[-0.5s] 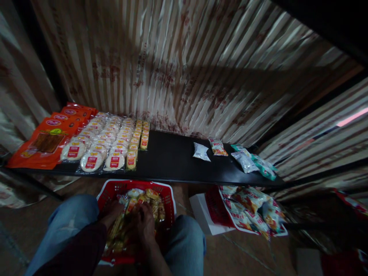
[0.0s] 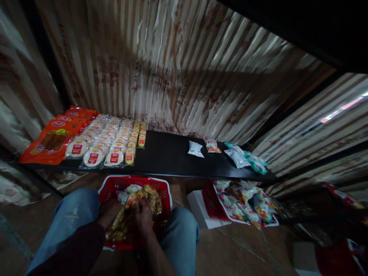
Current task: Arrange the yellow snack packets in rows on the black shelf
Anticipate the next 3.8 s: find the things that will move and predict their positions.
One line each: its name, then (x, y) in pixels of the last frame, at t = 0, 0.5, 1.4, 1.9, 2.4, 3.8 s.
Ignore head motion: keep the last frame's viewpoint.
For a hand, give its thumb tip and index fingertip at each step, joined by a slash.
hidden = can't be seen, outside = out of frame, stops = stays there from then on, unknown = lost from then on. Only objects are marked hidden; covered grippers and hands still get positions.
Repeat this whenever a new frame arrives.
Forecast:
small yellow snack packet with red label: hidden hidden (137, 207) (142, 200) (138, 205) hidden
right hand: (140, 208)/(136, 201) (142, 213)/(136, 208) (148, 207)/(144, 202) (153, 204)/(150, 201) (144, 208)/(140, 203) (134, 211)/(132, 204)

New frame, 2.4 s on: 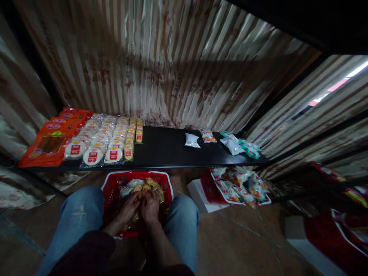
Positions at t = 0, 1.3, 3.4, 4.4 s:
small yellow snack packet with red label: (141, 197) hidden (135, 196) (133, 195)
left hand: (138, 203)/(141, 194) (125, 199)/(126, 196) (134, 201)/(131, 197) (129, 199)/(132, 197)
right hand: (147, 199)/(143, 195) (138, 202)/(135, 197) (139, 201)/(140, 193) (137, 200)/(137, 195)

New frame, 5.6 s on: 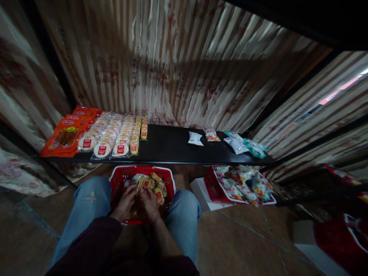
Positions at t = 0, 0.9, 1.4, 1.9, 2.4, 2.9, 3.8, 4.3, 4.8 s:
small yellow snack packet with red label: (141, 184) (147, 184) (148, 183) (148, 182) (149, 178) (151, 173) (153, 152) (151, 142) (149, 137)
left hand: (139, 190)/(137, 187) (142, 193)/(143, 188) (144, 191)/(144, 186) (145, 188)/(144, 185) (146, 185)/(145, 184) (149, 181)/(147, 178) (146, 162)/(148, 159) (149, 154)/(150, 148) (148, 147)/(150, 143)

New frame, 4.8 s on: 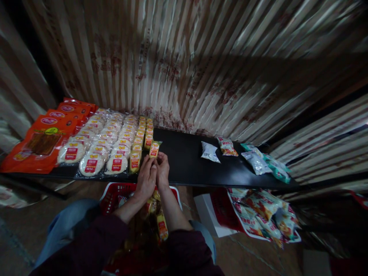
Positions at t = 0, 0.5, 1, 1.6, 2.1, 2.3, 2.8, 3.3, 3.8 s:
small yellow snack packet with red label: (154, 150) (150, 147) (149, 147) (148, 148) (149, 146) (148, 145) (150, 145) (148, 145) (148, 148)
left hand: (153, 166)/(155, 158) (154, 163)/(153, 154) (154, 162)/(153, 153) (155, 162)/(154, 153) (155, 162)/(153, 151) (155, 162)/(153, 151) (154, 162)/(152, 151) (154, 161)/(153, 151) (154, 165)/(155, 155)
right hand: (154, 158)/(157, 154) (151, 155)/(153, 151) (152, 156)/(152, 151) (156, 155)/(155, 148) (154, 150)/(152, 142) (157, 148)/(155, 141) (156, 147)/(151, 139) (153, 143)/(151, 137) (158, 149)/(156, 143)

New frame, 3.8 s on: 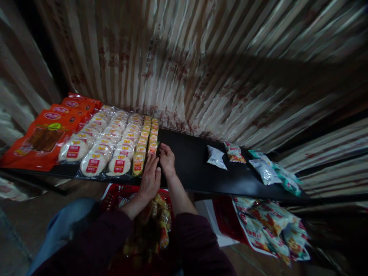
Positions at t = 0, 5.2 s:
small yellow snack packet with red label: (152, 150) (152, 161)
left hand: (158, 169)/(160, 157) (131, 228)/(132, 226)
right hand: (162, 150)/(161, 144) (138, 232)/(139, 226)

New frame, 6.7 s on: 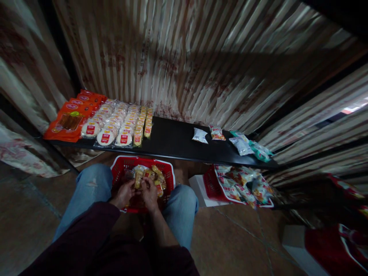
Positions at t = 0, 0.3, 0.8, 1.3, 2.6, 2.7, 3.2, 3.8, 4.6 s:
small yellow snack packet with red label: (138, 179) (139, 177) (142, 178) (143, 179) (146, 175) (146, 174) (148, 171) (151, 161) (152, 146)
left hand: (137, 181)/(138, 180) (139, 181)/(137, 180) (140, 183)/(138, 180) (141, 183)/(139, 182) (142, 182)/(140, 179) (142, 181)/(141, 178) (143, 179)/(142, 177) (145, 170)/(145, 167) (144, 158)/(147, 153)
right hand: (143, 181)/(143, 178) (141, 181)/(141, 178) (143, 183)/(143, 178) (144, 183)/(144, 176) (146, 181)/(150, 173) (147, 180)/(151, 172) (149, 178)/(152, 170) (151, 167)/(154, 160) (152, 152)/(155, 146)

